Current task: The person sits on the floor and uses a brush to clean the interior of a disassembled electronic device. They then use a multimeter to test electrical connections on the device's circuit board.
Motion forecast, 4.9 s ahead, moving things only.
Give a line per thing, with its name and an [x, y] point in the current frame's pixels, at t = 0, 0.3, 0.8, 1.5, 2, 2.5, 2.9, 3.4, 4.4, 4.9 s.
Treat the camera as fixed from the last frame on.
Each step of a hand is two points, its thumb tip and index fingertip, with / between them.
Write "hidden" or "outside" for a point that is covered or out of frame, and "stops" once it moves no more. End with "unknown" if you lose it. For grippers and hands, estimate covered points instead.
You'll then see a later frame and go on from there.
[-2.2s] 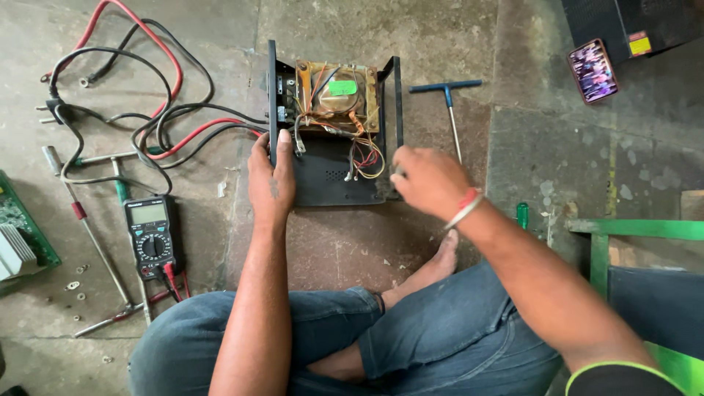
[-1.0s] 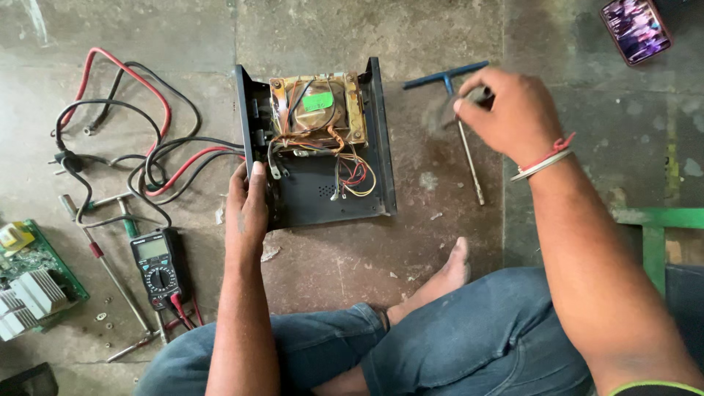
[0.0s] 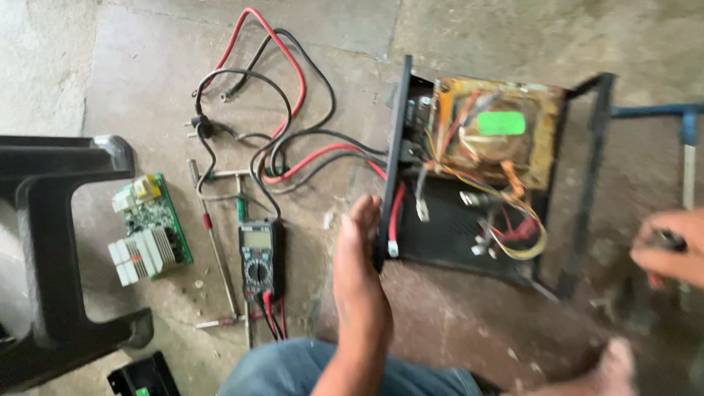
worn paintbrush: [651, 275] [643, 280] [632, 287] [658, 251] [687, 212] [677, 196] outside [452, 288] [526, 303] outside
left hand: [343, 225]/[368, 200] [334, 231]/[357, 206] [335, 230]/[360, 204] [350, 226]/[378, 200] [394, 235]/[381, 204] [413, 242]/[383, 202] [417, 237]/[383, 201] [347, 223]/[382, 199] [345, 225]/[378, 201] [370, 221]/[381, 198]
right hand: [631, 263]/[641, 262] [586, 273]/[593, 272] [614, 290]/[618, 283] [577, 293]/[582, 287] [670, 227]/[695, 214] [667, 200]/[684, 188] outside [454, 313]/[444, 289] [535, 314]/[528, 304] outside

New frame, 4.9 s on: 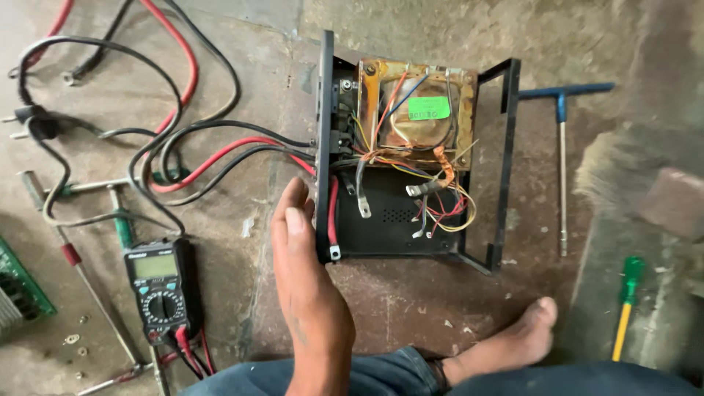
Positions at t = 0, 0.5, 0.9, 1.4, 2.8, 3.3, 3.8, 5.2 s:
worn paintbrush: [660, 192] [654, 155] [557, 99] [506, 119] [483, 135] [489, 143] [504, 114] [501, 96]
left hand: [287, 218]/[293, 181] [341, 215]/[304, 178] [350, 193]/[306, 139] [309, 149]/[264, 124] [307, 209]/[311, 193] [271, 201]/[273, 187] [386, 146]/[366, 97] [363, 295]/[344, 261]
right hand: [600, 234]/[605, 212] [670, 205]/[684, 190] [550, 134]/[549, 112] [493, 172]/[498, 141] [452, 189]/[451, 168] [493, 198]/[489, 184] [499, 177]/[500, 137] [553, 73]/[540, 70]

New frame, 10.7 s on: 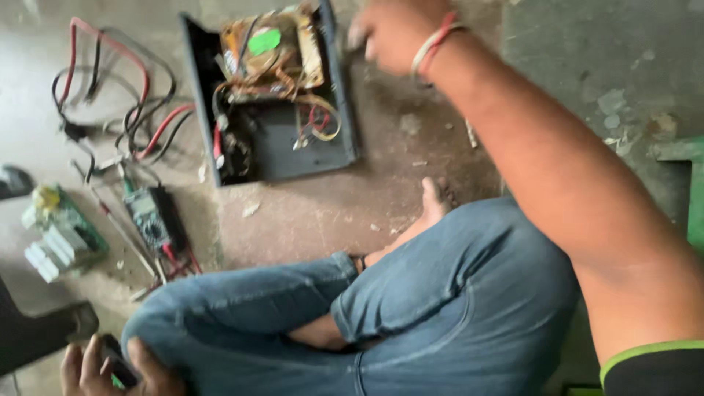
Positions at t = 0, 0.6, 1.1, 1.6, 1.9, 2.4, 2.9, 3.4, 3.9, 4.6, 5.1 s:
worn paintbrush: [356, 38] [423, 53] [442, 14] outside [380, 14] outside [364, 126] [381, 183] [359, 191] [365, 177] [384, 166]
right hand: [376, 65]/[363, 55] [414, 97]/[411, 71] [413, 52]/[413, 29] [322, 1]/outside [306, 20]/[308, 9] [223, 16]/outside [278, 164]/[277, 139] [340, 223]/[336, 203] [348, 222]/[348, 204] [339, 233]/[323, 220] [373, 223]/[352, 204]

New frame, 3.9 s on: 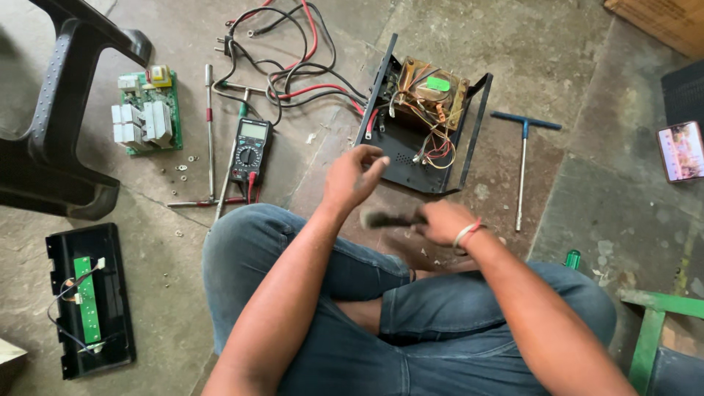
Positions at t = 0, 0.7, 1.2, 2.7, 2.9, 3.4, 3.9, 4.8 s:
worn paintbrush: [391, 220] [399, 213] [406, 218] [410, 204] stops
black digital multimeter: [250, 151] [250, 151] [250, 151] [345, 169] [347, 174] [156, 247] [441, 219] [430, 217]
left hand: [385, 160]/[377, 151] [388, 161]/[379, 146] [288, 135]/[258, 120] [378, 180]/[350, 153] [399, 203]/[351, 166] [248, 326]/[215, 178] [424, 208]/[421, 196] [419, 198]/[423, 191]
right hand: [414, 228]/[415, 217] [408, 231]/[397, 216] [416, 243]/[402, 222] [433, 217]/[421, 192] [431, 213]/[421, 188] [430, 211]/[423, 195] [441, 239]/[456, 229] [427, 241]/[442, 235]

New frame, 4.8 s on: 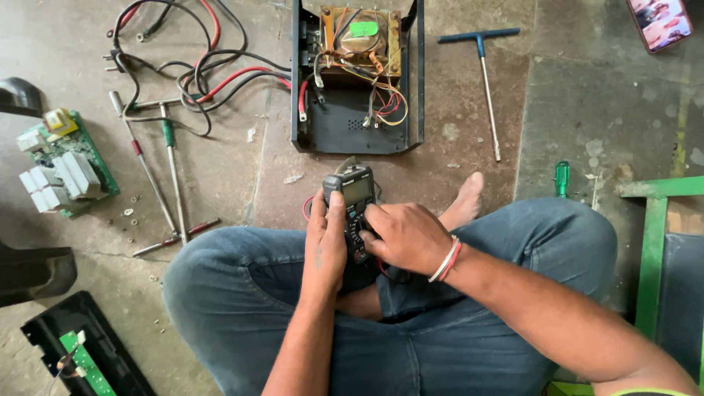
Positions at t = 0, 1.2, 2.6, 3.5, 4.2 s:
black digital multimeter: [355, 212] [368, 229] [338, 228] [319, 251] [217, 316]
red and black test probes: hidden hidden [362, 226] [370, 212] [409, 167]
left hand: [336, 196]/[345, 181] [344, 189]/[381, 197] [335, 224]/[324, 185] [281, 256]/[314, 186] [202, 308]/[179, 295]
right hand: [362, 237]/[377, 225] [368, 263]/[351, 250] [360, 241]/[368, 234] [365, 231]/[361, 222] [405, 176]/[397, 177]

